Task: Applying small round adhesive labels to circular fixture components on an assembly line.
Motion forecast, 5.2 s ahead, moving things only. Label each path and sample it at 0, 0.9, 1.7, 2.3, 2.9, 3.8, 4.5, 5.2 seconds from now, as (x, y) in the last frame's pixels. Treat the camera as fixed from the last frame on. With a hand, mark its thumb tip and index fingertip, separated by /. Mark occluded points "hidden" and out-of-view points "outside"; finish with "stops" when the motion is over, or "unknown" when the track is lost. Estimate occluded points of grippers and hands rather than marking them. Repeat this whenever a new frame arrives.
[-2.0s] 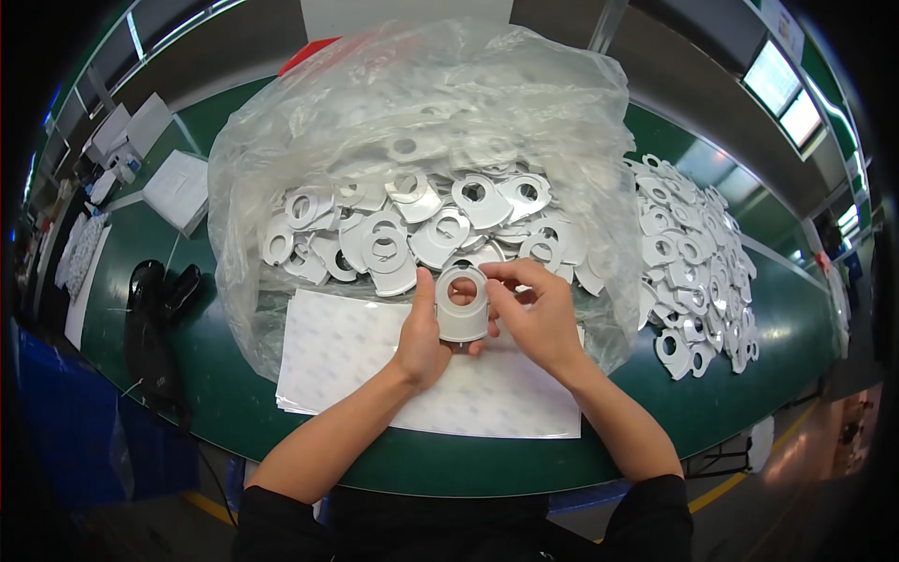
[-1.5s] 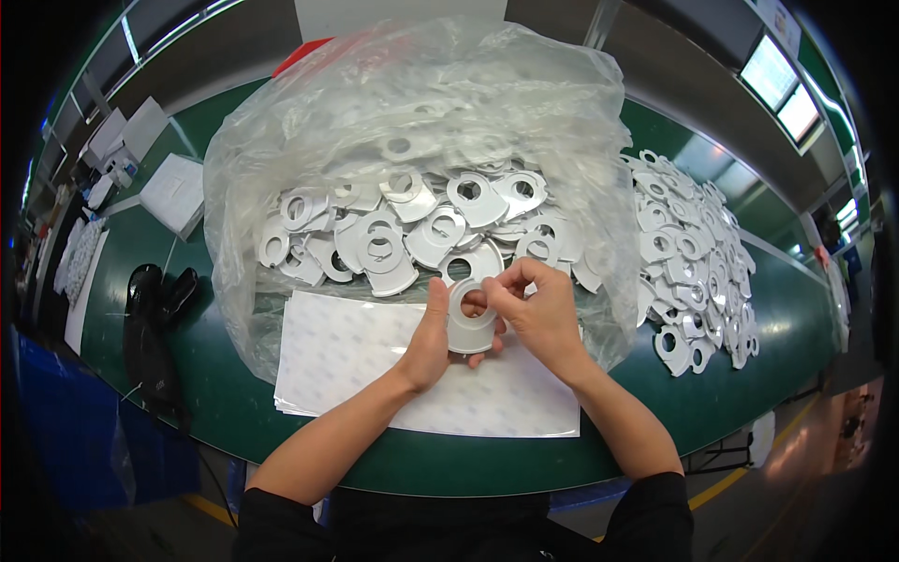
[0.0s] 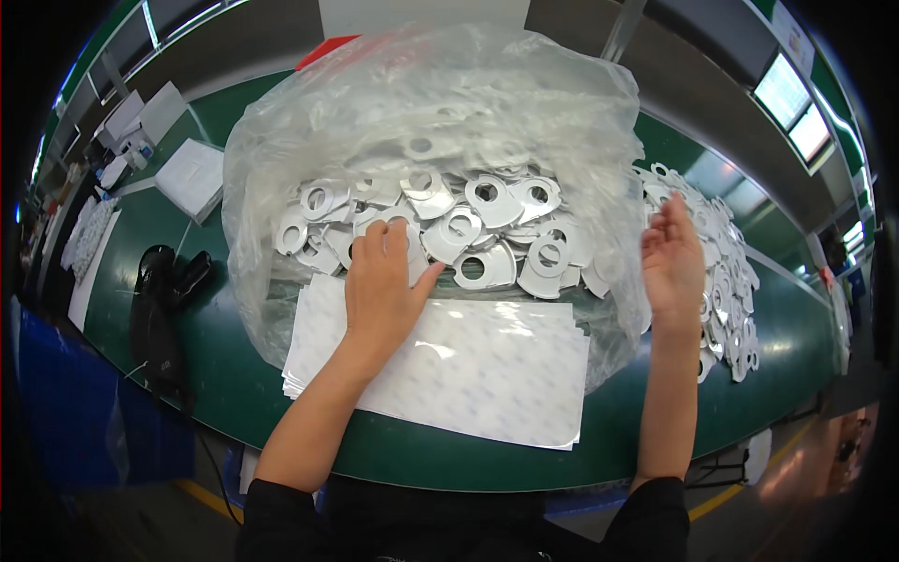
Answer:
white plate with round hole: (410, 253) (431, 257) (459, 273) (473, 299) (473, 301) (474, 305) (474, 307) (486, 321)
translucent ring sticker: hidden hidden hidden (473, 283) (474, 286) (470, 287) (473, 291) (490, 306)
left hand: (429, 264)/(405, 229) (444, 275)/(455, 258) (428, 257)/(470, 247) (435, 265)/(491, 284) (436, 265)/(492, 285) (466, 277)/(492, 294) (475, 296)/(493, 287) (442, 275)/(514, 306)
right hand: (677, 205)/(670, 194) (487, 387)/(484, 362) (505, 369)/(515, 361) (496, 284)/(507, 275) (496, 281)/(506, 279) (492, 290)/(503, 282) (500, 291)/(493, 285) (491, 292)/(517, 308)

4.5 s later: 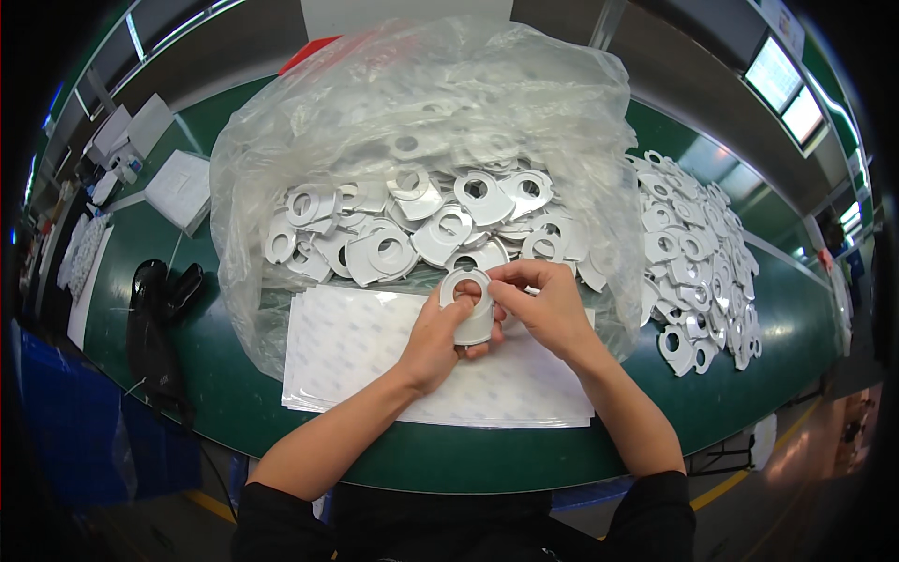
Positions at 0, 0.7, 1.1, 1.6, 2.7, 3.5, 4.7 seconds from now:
white plate with round hole: (468, 308) (480, 322) (479, 322) (478, 323) hidden hidden hidden
white plate with round hole: (381, 254) (381, 254) (381, 254) (381, 254) (393, 257) (398, 253) (475, 311)
translucent ring sticker: (466, 291) (484, 305) (484, 306) (482, 307) hidden hidden hidden
left hand: (468, 296)/(487, 286) (433, 276)/(509, 304) (429, 271)/(499, 308) (429, 267)/(500, 312) (391, 277)/(381, 214) (412, 264)/(376, 208) (439, 274)/(500, 296)
right hand: (493, 290)/(487, 283) (484, 291)/(513, 307) (493, 316)/(519, 308) (504, 293)/(518, 296) (483, 412)/(476, 389) (483, 407)/(483, 405) (497, 294)/(503, 295)

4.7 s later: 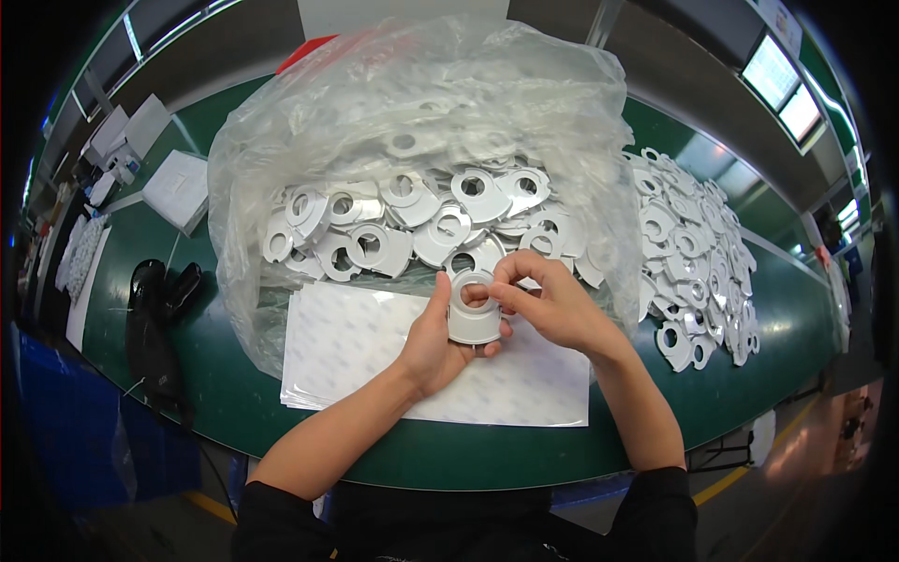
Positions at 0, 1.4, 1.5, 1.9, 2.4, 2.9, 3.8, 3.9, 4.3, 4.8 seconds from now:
white plate with round hole: (473, 308) (473, 312) (474, 312) (480, 320) stops
translucent ring sticker: (475, 292) (470, 294) (471, 295) (480, 305) (486, 312) (488, 313) (484, 313) stops
left hand: (437, 272)/(497, 293) (478, 303)/(496, 295) (477, 303)/(495, 295) (486, 313)/(508, 305) (436, 274)/(518, 310) (434, 271)/(509, 313) (434, 267)/(503, 315) (433, 268)/(502, 315) (435, 268)/(504, 311) (437, 272)/(508, 305)
right hand: (495, 291)/(501, 292) (497, 287)/(506, 276) (502, 283)/(506, 270) (504, 290)/(503, 295) (486, 299)/(515, 305) (504, 322)/(523, 299) (513, 273)/(519, 296) (511, 282)/(519, 298) (510, 307)/(513, 300) (490, 317)/(511, 302)

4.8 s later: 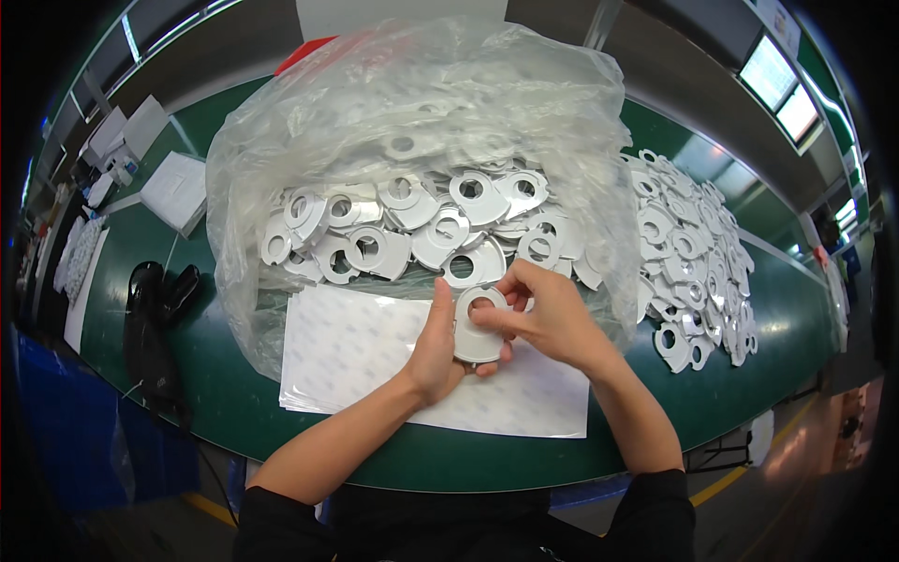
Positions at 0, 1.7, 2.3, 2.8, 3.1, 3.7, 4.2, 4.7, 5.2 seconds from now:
white plate with round hole: (379, 251) (379, 251) (379, 251) (379, 251) (379, 251) (386, 241) (432, 287) (448, 291) (455, 304)
left hand: (435, 275)/(507, 307) (428, 286)/(503, 305) (426, 287)/(501, 302) (427, 280)/(503, 297) (436, 277)/(434, 235) (380, 274)/(373, 248) (404, 250)/(436, 267) (404, 264)/(461, 265) (449, 278)/(475, 287)
right hand: (489, 319)/(510, 304) (501, 315)/(490, 295) (485, 328)/(488, 300) (498, 287)/(495, 291) (662, 197)/(657, 191) (495, 332)/(492, 310) (488, 351)/(479, 312) (505, 373)/(506, 356) (558, 257)/(560, 259)

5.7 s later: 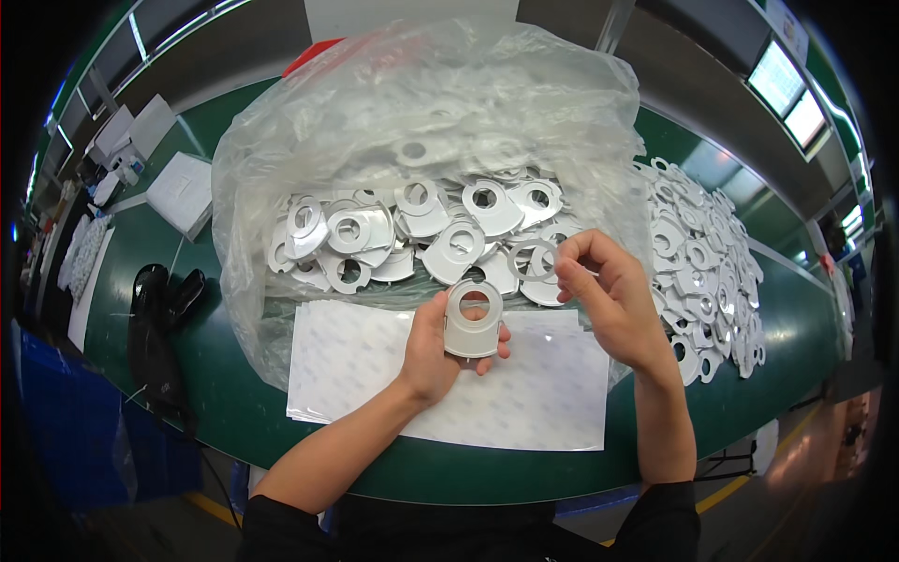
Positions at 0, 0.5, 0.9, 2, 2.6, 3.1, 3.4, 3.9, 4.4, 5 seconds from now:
white plate with round hole: (472, 319) (486, 326) (475, 319) (470, 315) (469, 315) (468, 315) (469, 317) (469, 317) (481, 324) (491, 336)
translucent ring sticker: (535, 261) (522, 266) (480, 299) (474, 295) (469, 300) (468, 300) (468, 300) (465, 300) (480, 309) (495, 320)
left hand: (440, 287)/(494, 304) (479, 300)/(500, 305) (441, 280)/(498, 302) (413, 275)/(494, 300) (419, 276)/(493, 303) (418, 276)/(491, 304) (442, 282)/(488, 305) (468, 306)/(482, 303) (483, 311)/(490, 298) (462, 298)/(497, 286)
right hand: (560, 265)/(561, 270) (549, 270)/(550, 274) (507, 292)/(509, 292) (499, 294)/(501, 297) (492, 302)/(494, 308) (491, 303)/(492, 310) (490, 304)/(493, 310) (493, 304)/(500, 295) (505, 299)/(498, 293) (493, 307)/(520, 318)

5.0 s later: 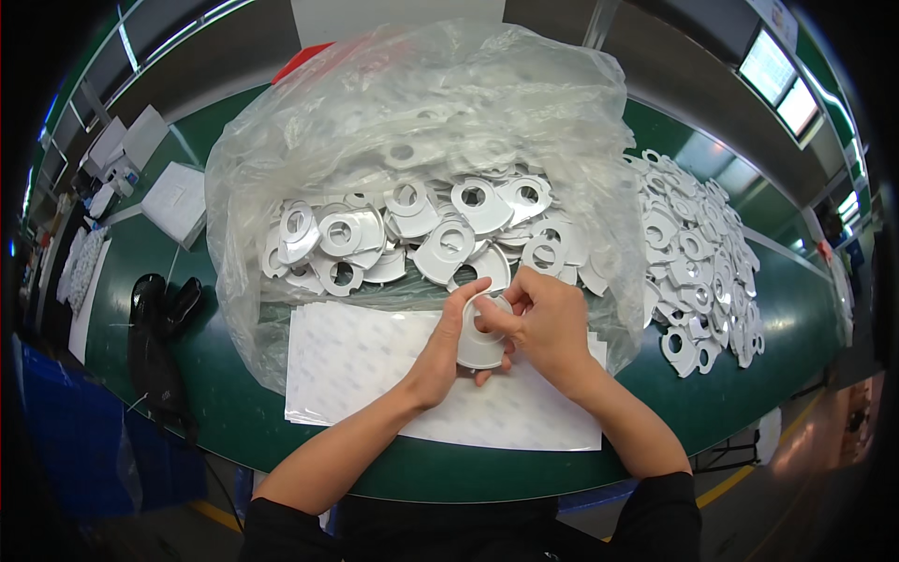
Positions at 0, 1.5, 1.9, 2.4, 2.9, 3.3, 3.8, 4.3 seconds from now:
white plate with round hole: (298, 233) (295, 226) (294, 230) (455, 295) (468, 303) stops
left hand: (453, 296)/(489, 284) (329, 230)/(307, 220) (321, 252)/(304, 235) (422, 268)/(462, 270) (429, 273)/(486, 282) (429, 272)/(489, 294) stops
right hand: (485, 305)/(513, 315) (619, 209)/(609, 194) (458, 394)/(453, 367) (486, 391)/(483, 373) (512, 331)/(520, 324) (492, 291)/(494, 295) unknown

